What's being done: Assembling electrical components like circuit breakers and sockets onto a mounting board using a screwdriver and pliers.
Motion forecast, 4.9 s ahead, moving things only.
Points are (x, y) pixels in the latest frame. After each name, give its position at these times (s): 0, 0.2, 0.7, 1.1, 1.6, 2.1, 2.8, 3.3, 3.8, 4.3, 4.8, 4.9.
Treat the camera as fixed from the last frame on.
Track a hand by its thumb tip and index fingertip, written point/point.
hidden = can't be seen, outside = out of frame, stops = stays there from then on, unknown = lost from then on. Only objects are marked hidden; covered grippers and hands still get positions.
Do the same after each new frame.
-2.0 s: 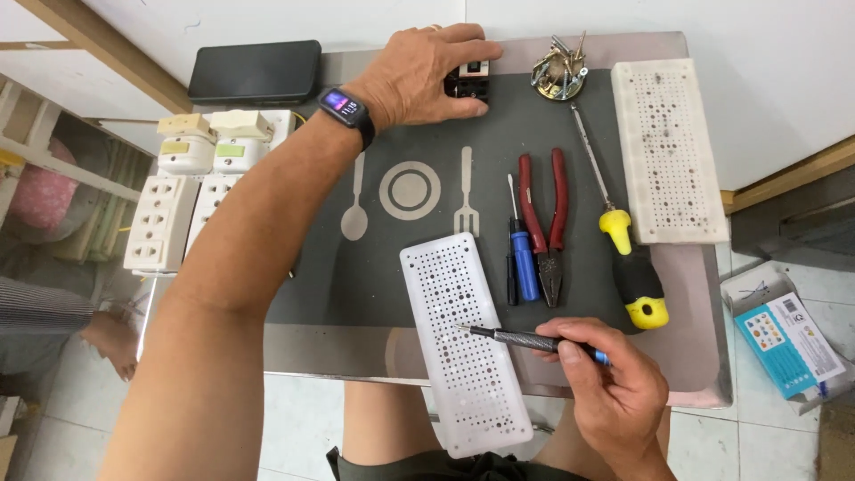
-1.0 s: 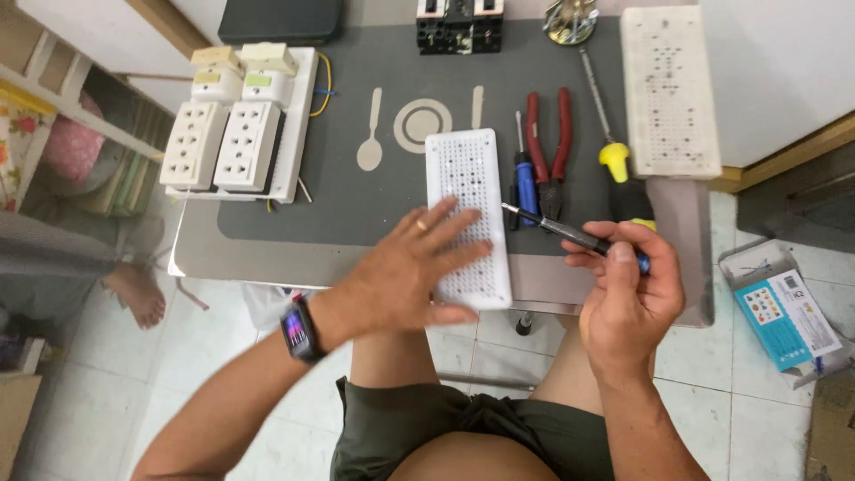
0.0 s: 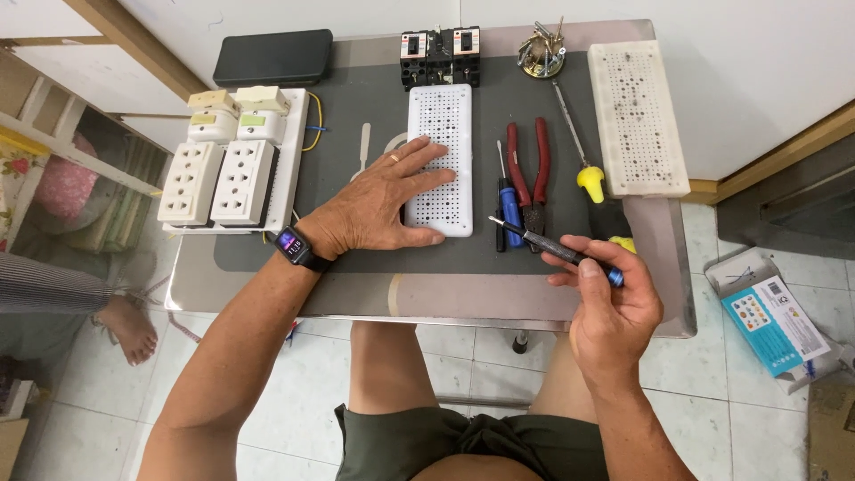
white perforated mounting board: (440, 160) (440, 160) (441, 161) (440, 192) (430, 228) (670, 86) (631, 119) stops
black precision screwdriver with blue cap: (556, 249) (555, 249) (554, 251) (559, 264) (557, 318) (548, 341) (536, 339) (533, 332) (536, 331) (540, 335) stops
white panel with sockets, switches and wires: (235, 160) (235, 160) (235, 160) (235, 160) (235, 160) (235, 160) (235, 160) (235, 160) (243, 168) (406, 192) (409, 196) (412, 201)
white triple socket cover: (190, 182) (190, 182) (190, 182) (190, 182) (190, 182) (190, 182) (190, 182) (190, 182) (191, 186) (372, 219) (379, 234) (384, 241)
left hand: (441, 243)/(454, 174) (442, 244)/(454, 173) (438, 244)/(454, 172) (437, 300)/(449, 225) (466, 271)/(430, 206) (715, 125)/(684, 39) (628, 159)/(615, 96) (229, 177)/(192, 148) (212, 191)/(177, 141) (395, 231)/(361, 176) (405, 285)/(365, 192) (410, 293)/(363, 199)
right hand: (589, 266)/(592, 246) (589, 267)/(592, 246) (591, 267)/(593, 247) (603, 271)/(607, 243) (580, 279)/(579, 250) (527, 292)/(519, 274) (527, 288)/(520, 275) (524, 283)/(514, 270) (530, 284)/(518, 270) (533, 281)/(523, 272) (543, 280)/(529, 272) (549, 275)/(535, 268)

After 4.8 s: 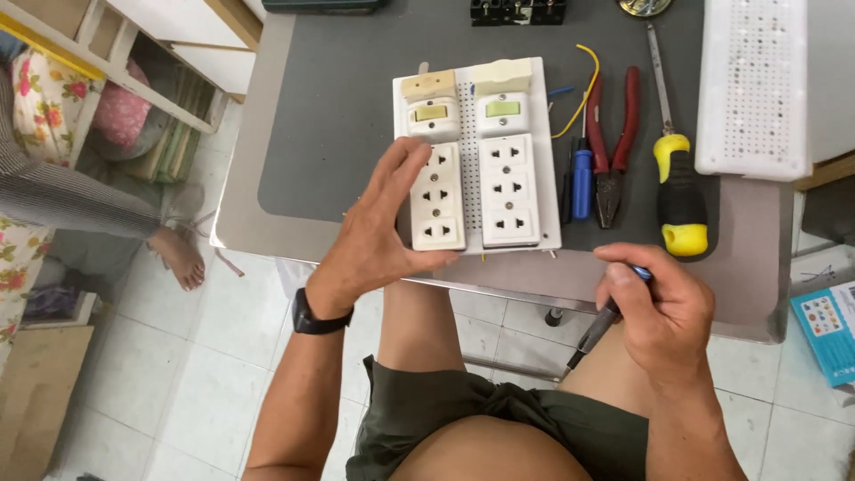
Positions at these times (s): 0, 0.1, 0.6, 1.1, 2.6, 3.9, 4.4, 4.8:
black precision screwdriver with blue cap: (604, 321) (607, 320) (559, 138) (414, 138) hidden hidden (411, 149) (410, 141)
white panel with sockets, switches and wires: (474, 156) (477, 163) (468, 173) (456, 171) (463, 179) (464, 167) stops
white triple socket cover: (436, 196) (440, 204) stops
left hand: (457, 255)/(426, 147) (462, 263)/(423, 155) (452, 273)/(413, 154) (452, 276)/(413, 157) (461, 286)/(416, 152) (451, 276)/(429, 159) stops
right hand: (615, 266)/(599, 256) (624, 262)/(606, 252) (590, 62)/outside (425, 54)/(407, 85) (335, 120)/(317, 127) (392, 130)/(386, 115) (419, 126)/(375, 115) (399, 125)/(361, 102)

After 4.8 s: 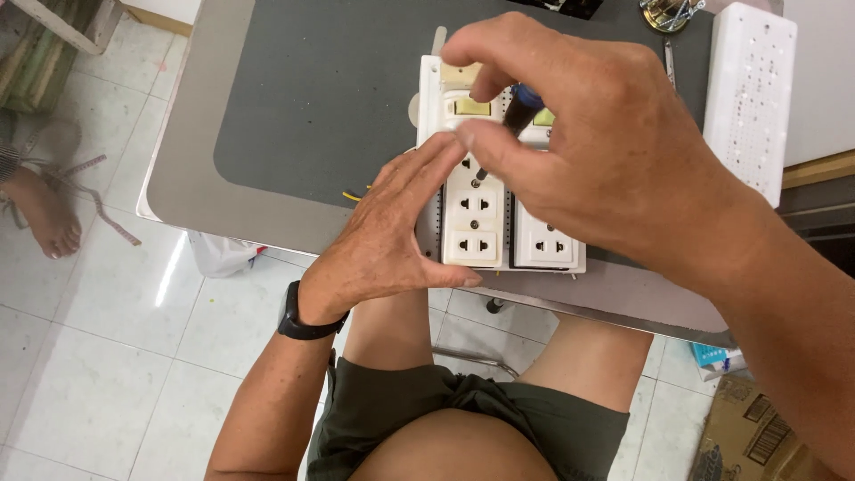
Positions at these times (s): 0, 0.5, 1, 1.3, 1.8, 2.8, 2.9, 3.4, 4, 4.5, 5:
black precision screwdriver with blue cap: (509, 131) (507, 143) (513, 142) (532, 140) (537, 183) hidden hidden hidden (461, 218) hidden hidden
white triple socket cover: (474, 204) (474, 207) (473, 205) (474, 203) (475, 204) (470, 217) (472, 210) (467, 221) (484, 180) (470, 195) (457, 208)
left hand: (476, 285)/(461, 142) (473, 280)/(460, 143) (474, 278)/(473, 164) (472, 279)/(475, 178) (477, 277)/(480, 167) (481, 276)/(481, 175) (481, 277)/(487, 182) (490, 274)/(498, 186) (490, 254)/(486, 168) (486, 254)/(482, 180) (475, 273)/(483, 183)
right hand: (494, 109)/(457, 70) (517, 128)/(454, 84) (531, 138)/(455, 62) (549, 129)/(495, 60) (539, 162)/(515, 113) (469, 201)/(411, 171) (495, 152)/(433, 113) (562, 90)/(529, 137) (423, 193)/(374, 217) (499, 172)/(519, 217) (566, 99)/(512, 119)

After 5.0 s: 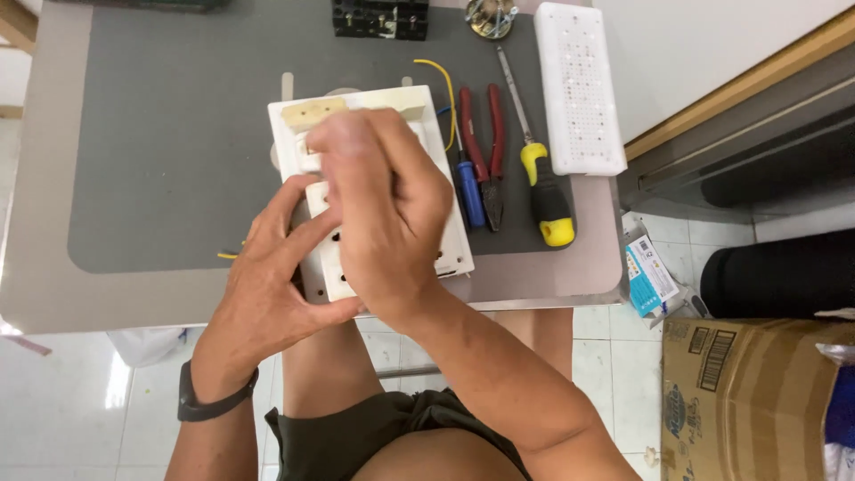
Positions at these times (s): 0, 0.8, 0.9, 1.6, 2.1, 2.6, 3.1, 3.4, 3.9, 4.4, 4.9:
black precision screwdriver with blue cap: hidden (362, 219) (364, 221) (347, 249) (326, 234) (301, 216) (347, 241) (348, 253) (322, 263) (315, 251) (337, 264)
white panel with sockets, switches and wires: (369, 190) (374, 181) (379, 183) (381, 183) (381, 183) (381, 183) (381, 183) (383, 180) (383, 183) (393, 184) (391, 185)
white triple socket cover: (337, 240) (349, 229) (352, 230) (352, 235) (352, 235) (352, 235) (352, 235) (360, 226) stops
left hand: (369, 299)/(351, 213) (369, 297)/(348, 208) (368, 298)/(349, 210) (326, 300)/(270, 210) (83, 225)/(59, 213) (69, 215)/(2, 190) (148, 251)/(44, 194) (376, 298)/(324, 181) (362, 298)/(330, 185) (370, 307)/(322, 187) (367, 308)/(320, 187)
right hand: (337, 137)/(305, 163) (355, 203)/(358, 206) (348, 196)/(359, 188) (311, 206)/(307, 196) (318, 190)/(287, 195) (303, 183)/(268, 168) (360, 210)/(312, 183) (362, 226)/(313, 197) (305, 238)/(257, 210) (326, 235)/(256, 177) (305, 217)/(304, 200)

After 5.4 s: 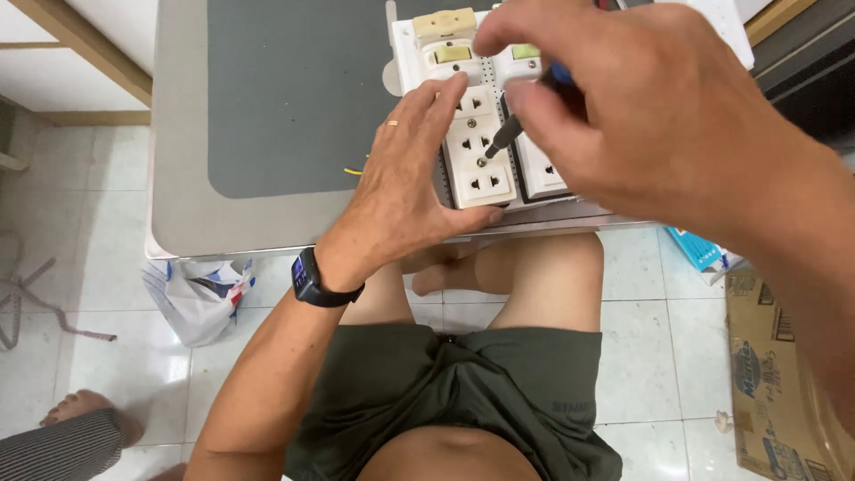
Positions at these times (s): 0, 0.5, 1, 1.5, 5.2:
black precision screwdriver with blue cap: (525, 115) (528, 112) (504, 114) (521, 109) hidden
white triple socket cover: (477, 143) (476, 143) (476, 140) (475, 142) (191, 13)
left hand: (495, 215)/(463, 77) (499, 215)/(461, 73) (498, 213)/(460, 69) (495, 216)/(465, 72) (469, 236)/(443, 90)
right hand: (535, 85)/(497, 59) (503, 97)/(491, 49) (518, 77)/(462, 37) (503, 76)/(483, 42) unknown

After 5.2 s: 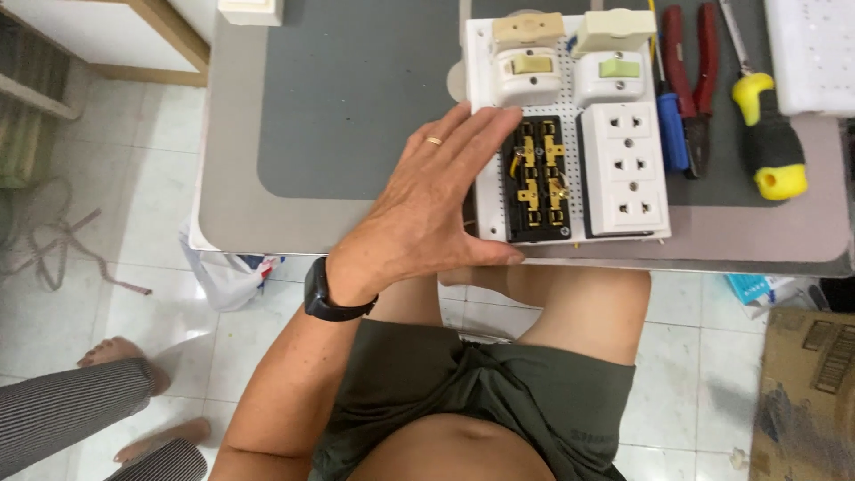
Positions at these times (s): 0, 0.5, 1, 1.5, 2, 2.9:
black precision screwdriver with blue cap: hidden (674, 173) (661, 181) (656, 180) (660, 164) (622, 150)

